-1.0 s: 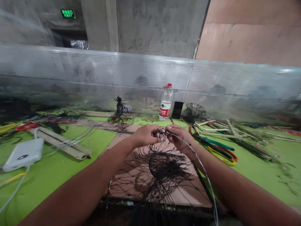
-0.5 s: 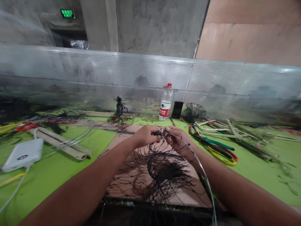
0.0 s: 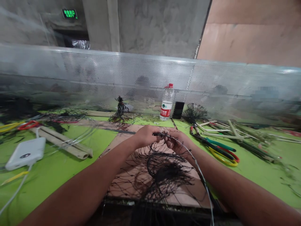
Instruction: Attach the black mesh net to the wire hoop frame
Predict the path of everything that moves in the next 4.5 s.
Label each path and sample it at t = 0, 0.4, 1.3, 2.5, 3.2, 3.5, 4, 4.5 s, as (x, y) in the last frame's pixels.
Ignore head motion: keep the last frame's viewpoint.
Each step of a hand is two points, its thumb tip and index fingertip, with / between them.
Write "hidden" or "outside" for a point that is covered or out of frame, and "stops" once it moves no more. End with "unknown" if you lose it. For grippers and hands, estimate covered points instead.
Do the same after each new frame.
silver wire hoop: (158, 185) (158, 185) (159, 186) (157, 187) (163, 185) (162, 187) (161, 186) (165, 185)
left hand: (162, 139)/(160, 140) (161, 140)/(158, 142) (157, 139)/(153, 141) (158, 143)/(154, 145) (157, 139)/(154, 142) (158, 141)/(156, 144) (159, 139)/(157, 142) (157, 131)/(159, 133)
right hand: (165, 133)/(165, 134) (164, 133)/(164, 132) (166, 135)/(164, 136) (160, 138)/(160, 140) (166, 134)/(164, 127) (161, 137)/(160, 140) stops

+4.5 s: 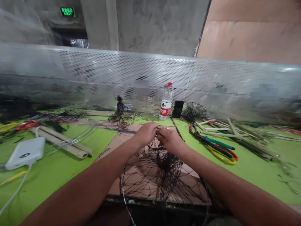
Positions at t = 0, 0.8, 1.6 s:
right hand: (160, 137)/(161, 140) (169, 123)/(170, 126) (173, 122)/(173, 114)

